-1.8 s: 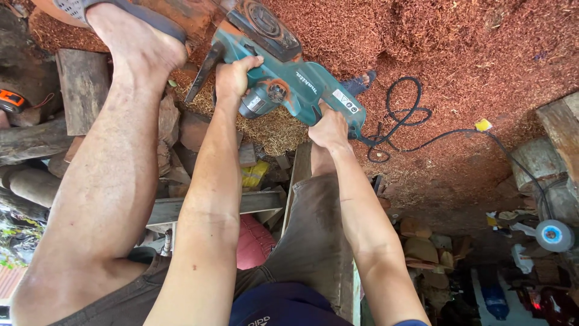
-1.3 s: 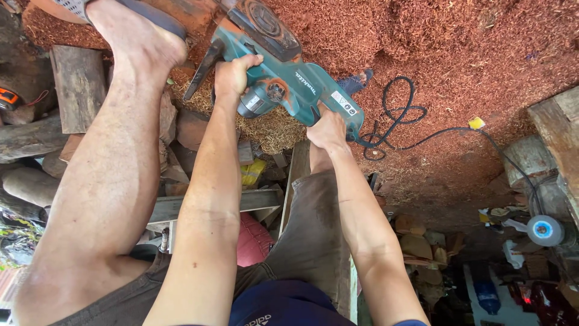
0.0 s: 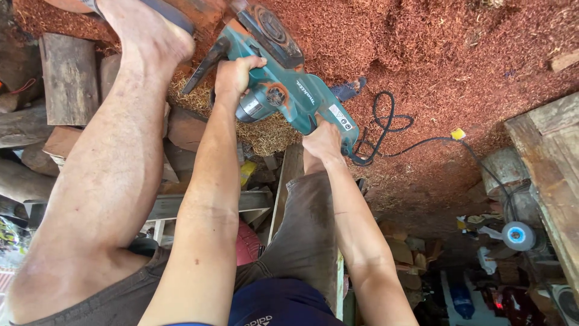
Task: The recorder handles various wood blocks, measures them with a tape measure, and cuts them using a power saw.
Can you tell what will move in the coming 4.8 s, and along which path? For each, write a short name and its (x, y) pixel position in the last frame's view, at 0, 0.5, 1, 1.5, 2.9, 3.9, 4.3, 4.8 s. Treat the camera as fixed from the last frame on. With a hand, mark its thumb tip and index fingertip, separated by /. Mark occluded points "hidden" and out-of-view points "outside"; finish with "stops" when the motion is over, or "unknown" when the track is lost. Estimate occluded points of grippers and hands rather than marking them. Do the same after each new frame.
teal electric chainsaw: (282, 80) (281, 72) (275, 60) (273, 52) (307, 60) (273, 52) (276, 54) (290, 50)
left hand: (262, 59)/(256, 70) (263, 56)/(254, 64) (260, 50)/(249, 57) (257, 42)/(247, 53) (317, 79)/(305, 84) (269, 44)/(256, 60) (271, 43)/(254, 58) (292, 58)/(286, 71)
right hand: (310, 134)/(312, 114) (311, 123)/(312, 102) (308, 106)/(308, 88) (305, 98)/(305, 81) (333, 120)/(341, 108) (312, 100)/(313, 89) (316, 102)/(314, 88) (321, 101)/(328, 85)

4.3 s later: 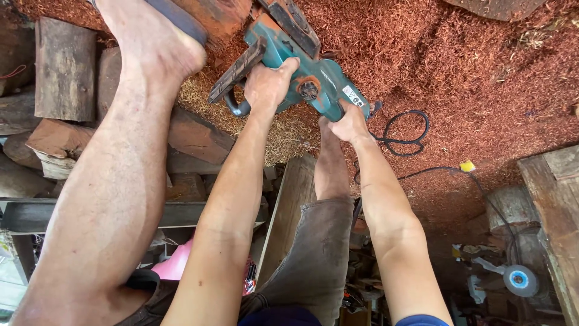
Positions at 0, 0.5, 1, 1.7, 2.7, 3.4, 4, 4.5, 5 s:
teal electric chainsaw: (299, 71) (315, 69) (339, 73) (257, 35) stops
reddish cut wood block: (222, 15) (222, 15) (205, 18) (183, 20) (196, 31) (198, 5) (219, 5) outside (183, 5)
left hand: (296, 61)/(273, 71) (318, 81)/(307, 91) (332, 76)/(311, 70) (198, 18)/(137, 35) (155, 39)/(194, 43) (173, 32)/(172, 14) (190, 31)/(190, 23) (210, 50)/(212, 44) (199, 42)/(171, 12)
right hand: (331, 123)/(330, 107) (337, 122)/(346, 107) (346, 121)/(365, 107) (372, 189)/(388, 177) outside outside (228, 14)/outside outside outside

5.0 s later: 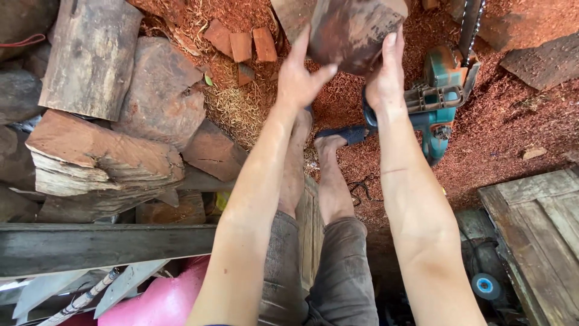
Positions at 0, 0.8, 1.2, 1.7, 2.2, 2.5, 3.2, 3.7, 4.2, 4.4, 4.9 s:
reddish cut wood block: (355, 32) (320, 22) (320, 22) outside (313, 104) (322, 55) (347, 12) (347, 3) (344, 13) stops
left hand: (340, 70)/(310, 23) (272, 175)/(264, 168) (251, 218)/(252, 201) (267, 192)/(241, 171) (269, 83)/(287, 56) (309, 67)/(282, 31) (332, 28)/outside (332, 36)/outside (327, 44)/outside (324, 32)/outside (334, 43)/outside
right hand: (393, 40)/(397, 20) (385, 62)/(404, 34) (353, 93)/(400, 47) (352, 27)/outside (366, 107)/(359, 62) (379, 68)/(376, 27) (389, 20)/outside (396, 17)/outside (396, 23)/(414, 1) (400, 32)/(409, 17) (395, 59)/(420, 38)

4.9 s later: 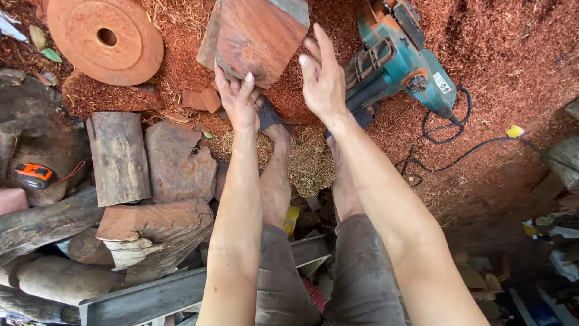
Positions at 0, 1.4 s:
reddish cut wood block: (261, 38) (285, 26)
orange and black tape measure: (34, 175) (3, 198)
left hand: (253, 78)/(217, 60) (79, 178)/(48, 181)
right hand: (305, 60)/(317, 27) (315, 216)/(323, 202)

